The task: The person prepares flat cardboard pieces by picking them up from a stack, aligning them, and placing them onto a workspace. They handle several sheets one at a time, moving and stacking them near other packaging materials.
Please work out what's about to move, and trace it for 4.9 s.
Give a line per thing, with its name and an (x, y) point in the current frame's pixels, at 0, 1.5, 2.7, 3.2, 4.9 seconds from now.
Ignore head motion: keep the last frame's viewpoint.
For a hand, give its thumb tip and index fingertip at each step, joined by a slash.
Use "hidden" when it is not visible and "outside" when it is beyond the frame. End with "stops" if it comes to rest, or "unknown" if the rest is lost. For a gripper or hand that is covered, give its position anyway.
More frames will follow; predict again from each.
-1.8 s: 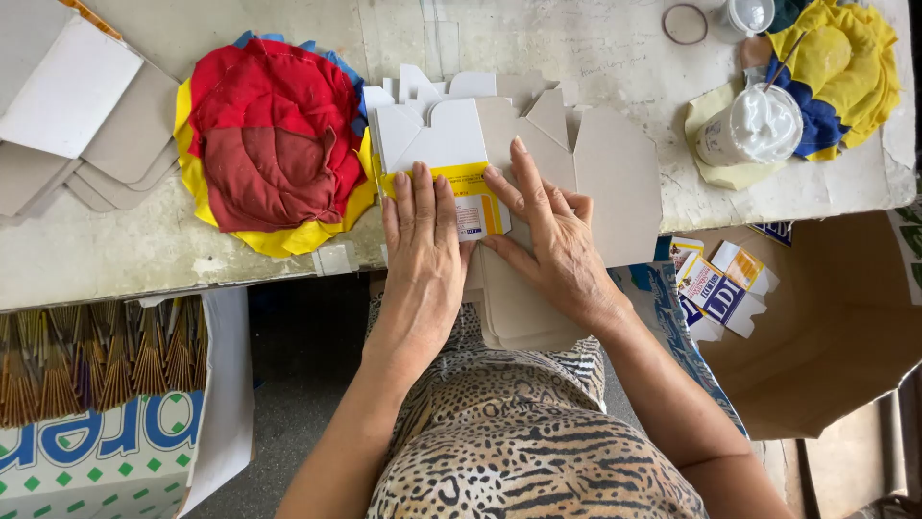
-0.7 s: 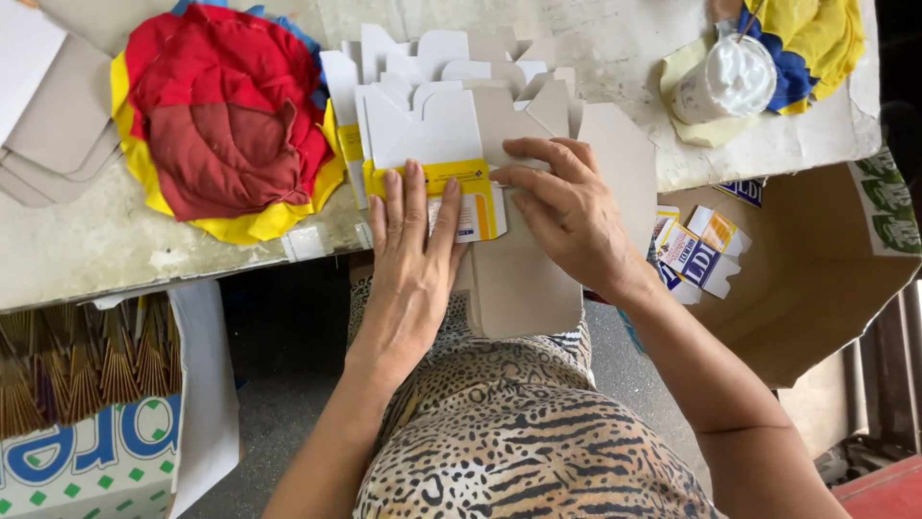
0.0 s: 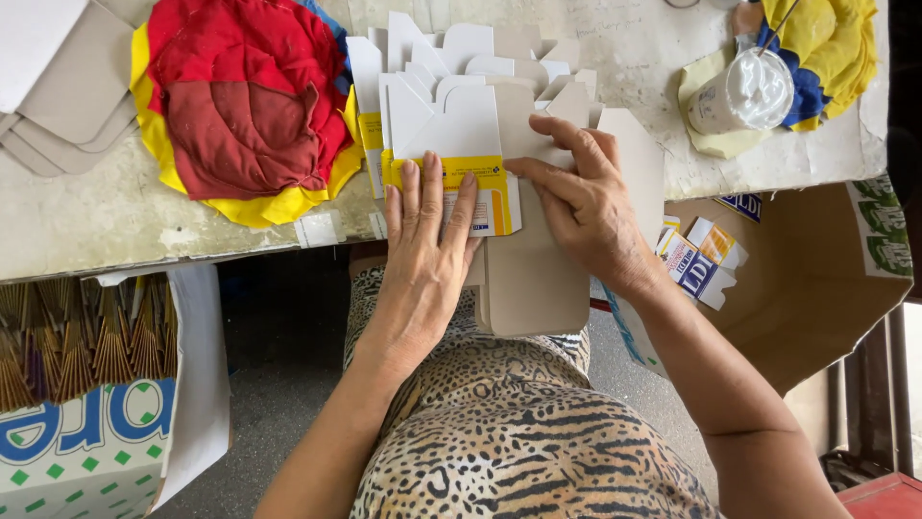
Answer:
flat white and yellow carton blank: (521, 195) (525, 190) (496, 184) (498, 179) (498, 190)
left hand: (476, 239)/(467, 176) (476, 238)/(466, 172) (473, 232)/(458, 161) (421, 191)/(412, 126) (522, 228)/(501, 178)
right hand: (540, 185)/(511, 166) (659, 210)/(663, 170) (527, 190)/(557, 115) (529, 189)/(540, 122) (554, 19)/outside

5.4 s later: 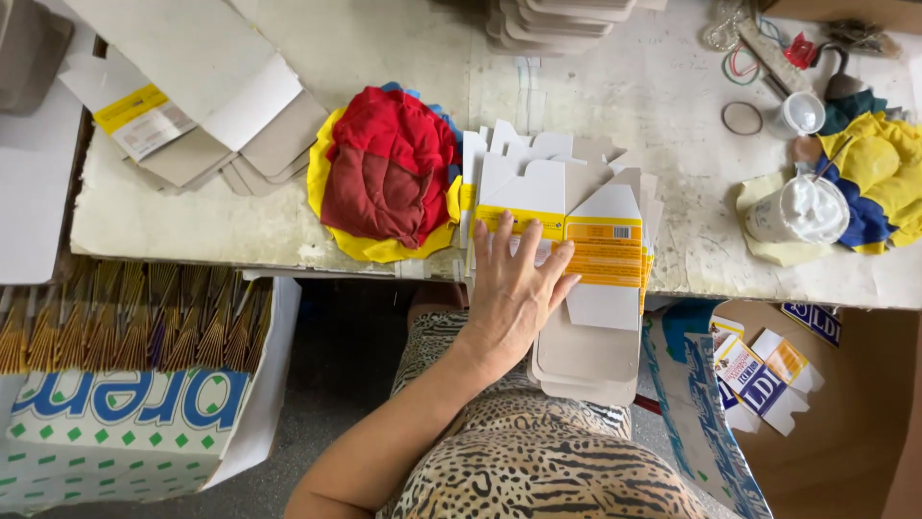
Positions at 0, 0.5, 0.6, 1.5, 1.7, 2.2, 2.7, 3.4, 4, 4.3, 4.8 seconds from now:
flat white and yellow carton blank: hidden hidden hidden (546, 251) (570, 253) (578, 262) (579, 268) (598, 277) stops
left hand: (573, 280)/(563, 244) (568, 280)/(562, 241) (569, 281)/(562, 240) (489, 312)/(488, 282) (508, 285)/(495, 233) (538, 298)/(516, 223) (539, 291)/(523, 227) (553, 300)/(538, 242) stops

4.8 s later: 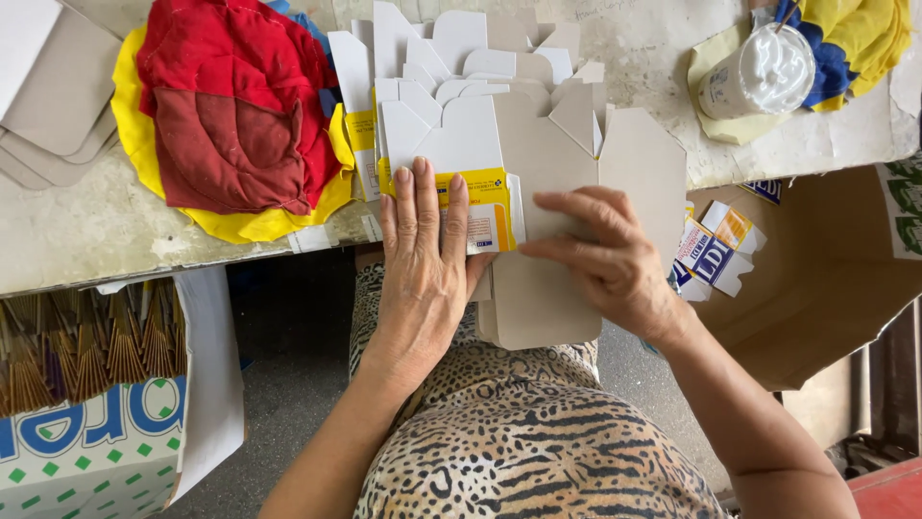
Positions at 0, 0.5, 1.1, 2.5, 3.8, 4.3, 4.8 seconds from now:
red, yellow and blue cloth pad: (233, 115) (233, 115) (233, 115) (249, 104) (247, 126) stops
flat white and yellow carton blank: (530, 209) (530, 208) (528, 206) (499, 196) (496, 203) stops
left hand: (488, 253)/(452, 178) (488, 252)/(451, 178) (487, 250)/(447, 176) (276, 168)/(267, 100) (501, 227)/(483, 161) (497, 225)/(491, 174) (496, 228)/(486, 178)
right hand: (570, 249)/(526, 235) (568, 253)/(521, 241) (685, 206)/(727, 160) (529, 209)/(533, 135) (552, 178)/(552, 96) unknown

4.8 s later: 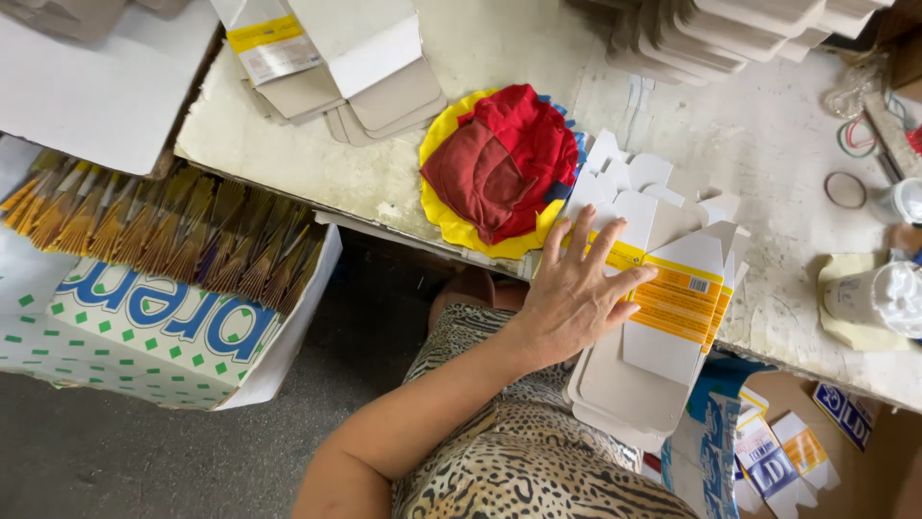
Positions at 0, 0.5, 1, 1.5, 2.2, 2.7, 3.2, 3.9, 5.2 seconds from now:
flat white and yellow carton blank: hidden (627, 274) (635, 279) (657, 290) (657, 293) (668, 314) (666, 306) (660, 301) (671, 311)
left hand: (631, 307)/(649, 265) (608, 297)/(610, 275) (563, 287)/(570, 235) (596, 303)/(607, 242) (597, 302)/(603, 245) (605, 323)/(619, 264) stops

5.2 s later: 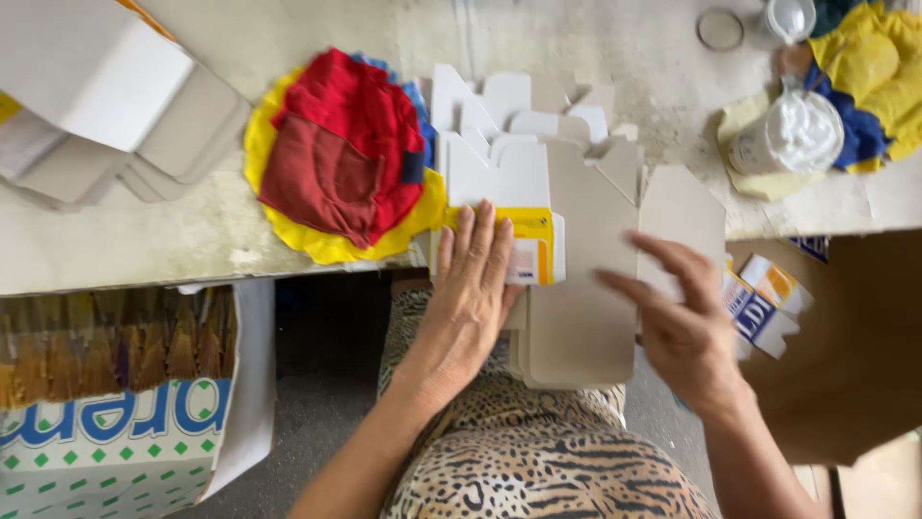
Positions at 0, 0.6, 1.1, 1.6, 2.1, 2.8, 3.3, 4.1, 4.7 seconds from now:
red, yellow and blue cloth pad: (343, 156) (343, 156) (343, 156) (343, 156) (343, 156) (324, 154) (462, 244) (292, 156) (292, 156)
flat white and yellow carton blank: (576, 252) (586, 263) (565, 260) (545, 247) (539, 243) (539, 233) (560, 242) (545, 237) (541, 239)
left hand: (518, 286)/(501, 221) (519, 294)/(499, 228) (516, 291)/(498, 229) (513, 282)/(496, 216) (514, 280)/(494, 214) (366, 176)/(371, 115) (533, 287)/(535, 244) (545, 259)/(527, 179) (548, 260)/(546, 208)
right hand: (644, 296)/(609, 273) (768, 272)/(859, 185) (653, 260)/(762, 178) (588, 243)/(638, 169) (568, 244)/(596, 178) (566, 239)/(592, 173) (568, 238)/(588, 175) (569, 235)/(591, 172) outside

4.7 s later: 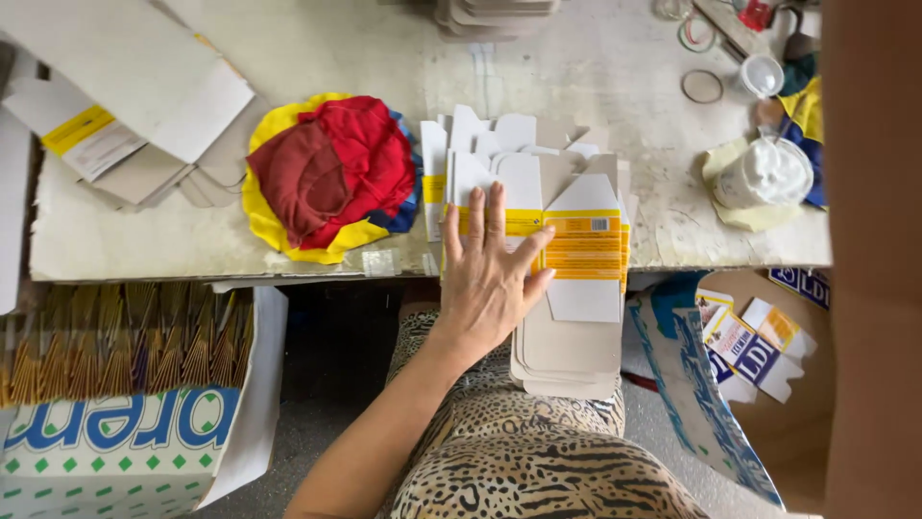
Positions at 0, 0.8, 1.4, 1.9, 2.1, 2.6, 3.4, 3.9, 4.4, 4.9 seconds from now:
flat white and yellow carton blank: hidden (518, 236) (531, 248) (550, 249) (551, 249) (570, 249) (560, 240) stops
left hand: (548, 273)/(547, 225) (525, 279)/(519, 247) (482, 301)/(477, 264) (488, 274)/(474, 211) (499, 275)/(480, 217) (516, 280)/(500, 224) (519, 276)/(501, 220) stops
right hand: (781, 24)/outside (618, 354)/(593, 282) (545, 272)/(563, 204) (570, 267)/(607, 199) (568, 260)/(610, 198) (839, 227)/(828, 187) (582, 239)/(570, 214) (573, 241)/(562, 216) (589, 265)/(556, 247) (592, 255)/(551, 237)

